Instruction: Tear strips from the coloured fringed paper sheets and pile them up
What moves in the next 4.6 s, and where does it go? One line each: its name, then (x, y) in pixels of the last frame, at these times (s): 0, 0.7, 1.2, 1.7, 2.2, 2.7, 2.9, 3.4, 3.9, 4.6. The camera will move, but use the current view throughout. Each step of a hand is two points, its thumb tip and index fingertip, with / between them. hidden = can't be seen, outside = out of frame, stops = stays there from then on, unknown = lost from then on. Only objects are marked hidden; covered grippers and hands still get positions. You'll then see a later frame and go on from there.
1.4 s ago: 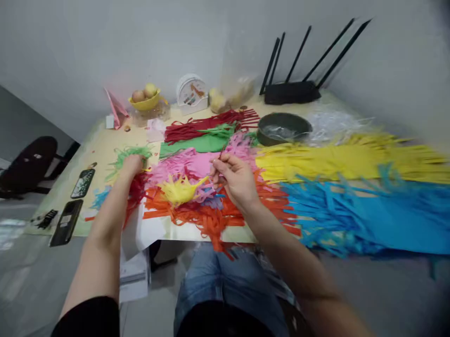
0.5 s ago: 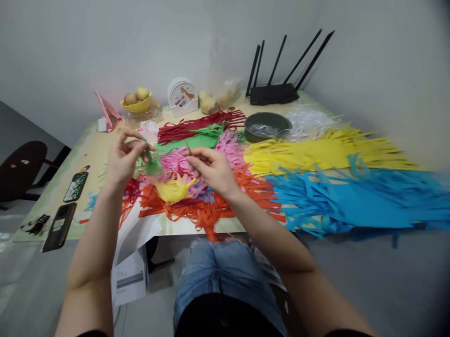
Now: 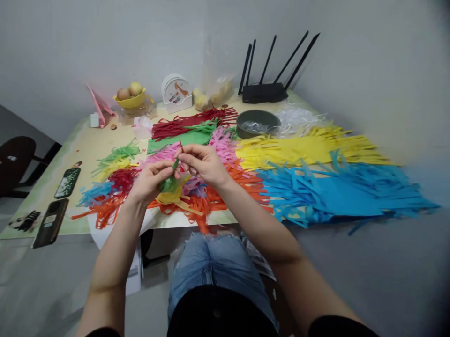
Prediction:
threading needle with white ribbon: (181, 147) (180, 167) (183, 173) (205, 152) (172, 171) (173, 174) (173, 174) (173, 175) (176, 175) (178, 178)
yellow paper tassel: (171, 196) (174, 193) (180, 192) (166, 195) hidden hidden hidden hidden hidden hidden
green paper tassel: (169, 181) (168, 175) (162, 179) (171, 185) (168, 189) (179, 187) (178, 187) (178, 192) (177, 194) (183, 194)
orange paper tassel: (107, 210) (107, 210) (107, 210) (103, 210) (138, 201) (165, 192) (166, 193) (167, 191) (167, 182) (146, 183)
left hand: (175, 170)/(176, 171) (174, 167)/(172, 162) (185, 180)/(183, 179) (119, 205)/(122, 207) (134, 180)/(128, 172) (163, 176)/(158, 174) (164, 177)/(160, 175) (166, 176)/(163, 174) (169, 178)/(171, 176) (179, 187)/(182, 190)
right hand: (178, 155)/(176, 158) (183, 173)/(173, 175) (179, 172)/(185, 172) (202, 148)/(208, 153) (175, 175)/(173, 173) (177, 177)/(175, 178) (177, 178)/(174, 179) (176, 178)/(176, 180) (176, 176)/(175, 172) (178, 178)/(183, 178)

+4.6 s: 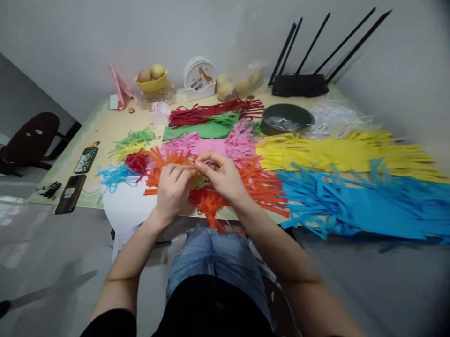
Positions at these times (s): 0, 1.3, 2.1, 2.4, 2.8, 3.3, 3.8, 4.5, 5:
threading needle with white ribbon: (195, 166) (220, 142) (179, 160) (185, 155) (191, 159) (192, 162) (193, 162) (227, 141) (204, 146)
green paper tassel: (198, 183) (182, 184) (185, 185) (189, 186) (192, 188) (195, 189) (194, 189) hidden hidden
orange paper tassel: (167, 164) (174, 170) (184, 165) (195, 169) (205, 174) (199, 171) (199, 169) (179, 167) (181, 168)
blue paper tassel: (115, 175) (120, 161) (156, 179) (173, 175) (187, 187) (183, 179) (184, 177) (182, 188) (184, 190)
left hand: (194, 175)/(197, 178) (112, 151)/(110, 151) (153, 156)/(149, 151) (175, 164)/(171, 163) (188, 173)/(188, 172) (184, 165)/(181, 158) (185, 165)/(182, 160) (150, 154)/(150, 157) (133, 155)/(134, 152)
right hand: (195, 165)/(199, 166) (217, 137)/(220, 140) (181, 163)/(182, 165) (188, 158)/(185, 156) (196, 159)/(191, 159) (195, 167)/(191, 169) (193, 166)/(190, 165) (230, 139)/(232, 143) (200, 150)/(204, 152)

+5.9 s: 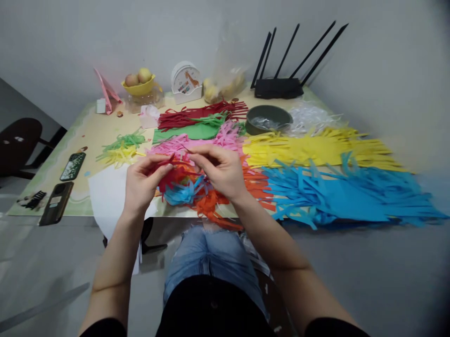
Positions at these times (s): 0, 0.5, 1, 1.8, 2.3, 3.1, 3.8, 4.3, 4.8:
threading needle with white ribbon: (187, 151) (181, 166) (227, 145) (176, 134) (177, 152) (178, 161) (203, 129) (174, 146) (175, 154)
orange paper tassel: hidden hidden (169, 171) hidden hidden hidden (159, 184) (159, 184) hidden
blue paper tassel: (181, 193) (184, 194) (205, 188) (203, 205) (206, 211) (206, 212) (204, 206) (204, 206) (208, 212)
red paper tassel: (174, 173) (171, 173) (180, 207) (188, 186) (194, 197) (193, 196) (189, 182) (191, 189) (197, 200)
pink paper tassel: (169, 147) (169, 147) (169, 147) (163, 159) (179, 169) (176, 161) (172, 154) (169, 158) (182, 174)
yellow paper tassel: (122, 154) (122, 154) (122, 154) (122, 154) (122, 154) (122, 154) (117, 155) (145, 154) (162, 171)
left hand: (175, 167)/(172, 161) (175, 170)/(175, 166) (179, 194)/(182, 194) (166, 167)/(157, 167) (159, 165)/(162, 158) (177, 165)/(176, 162) (142, 148)/(138, 156) (149, 144)/(139, 144) (173, 158)/(167, 150)
right hand: (189, 159)/(183, 157) (182, 169)/(179, 161) (224, 144)/(228, 147) (174, 137)/(178, 138) (177, 154)/(176, 157) (177, 161)/(175, 148) (200, 131)/(203, 135) (176, 151)/(177, 153) (177, 159)/(177, 161)

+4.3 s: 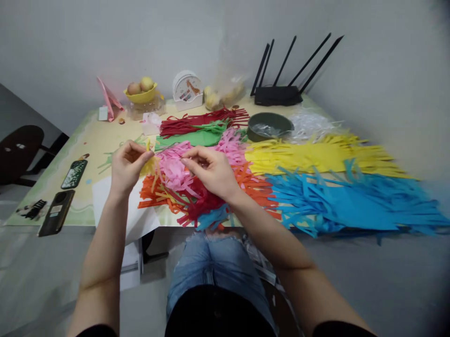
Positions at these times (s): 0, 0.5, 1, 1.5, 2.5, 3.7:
threading needle with white ribbon: (179, 156) (181, 164) (180, 163) (184, 166) (214, 134) (179, 160)
orange paper tassel: (165, 195) hidden hidden hidden (172, 180) hidden
blue paper tassel: (212, 218) (216, 224) (217, 223) (221, 222) (217, 205) (221, 224)
red paper tassel: (200, 203) (204, 212) (202, 209) (204, 205) (202, 184) (201, 208)
pink paper tassel: (176, 170) (189, 186) (190, 185) (192, 181) (189, 164) hidden
yellow paper tassel: (148, 163) (168, 181) (169, 182) (173, 170) (181, 147) (182, 181)
green paper tassel: (112, 158) (112, 158) (112, 158) (112, 158) (124, 150) (171, 184)
left hand: (153, 153)/(143, 153) (179, 169)/(173, 160) (180, 166)/(175, 160) (182, 170)/(179, 170) (141, 138)/(138, 141) (176, 168)/(172, 164)
right hand: (182, 161)/(182, 163) (183, 170)/(183, 171) (185, 171)/(185, 174) (184, 165)/(183, 161) (215, 134)/(216, 139) (182, 164)/(182, 162)

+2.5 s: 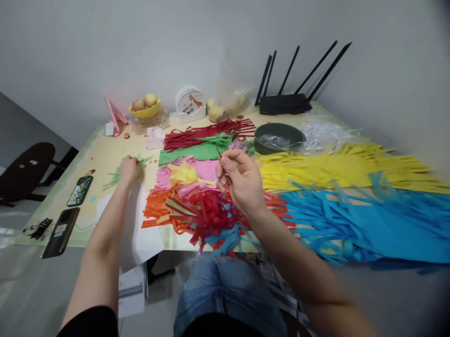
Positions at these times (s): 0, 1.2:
threading needle with white ribbon: (220, 157) (183, 189)
blue paper tassel: (226, 240) (233, 267)
red paper tassel: (209, 213) (209, 245)
yellow paper tassel: (184, 173) (187, 214)
green paper tassel: (129, 168) (172, 213)
left hand: (146, 155)/(142, 157) (180, 198)/(175, 191)
right hand: (222, 159)/(223, 161) (186, 194)/(186, 190)

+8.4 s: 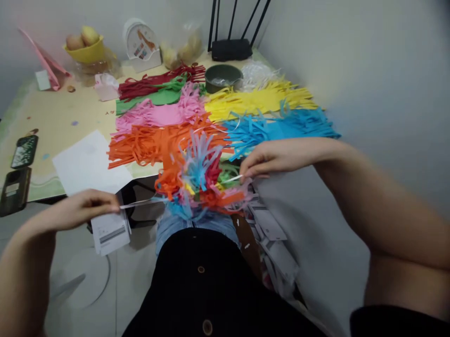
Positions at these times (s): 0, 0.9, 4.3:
orange paper tassel: (172, 178) (179, 169) (83, 166)
blue paper tassel: (193, 173) (191, 204) hidden
red paper tassel: (210, 168) (170, 198) hidden
yellow paper tassel: (190, 189) hidden (133, 201)
green paper tassel: (228, 174) (203, 164) hidden
left hand: (119, 206)/(112, 216) (185, 207)/(180, 188) unknown
right hand: (237, 146)/(233, 153) (180, 189)/(182, 199) (112, 153)/(126, 152)

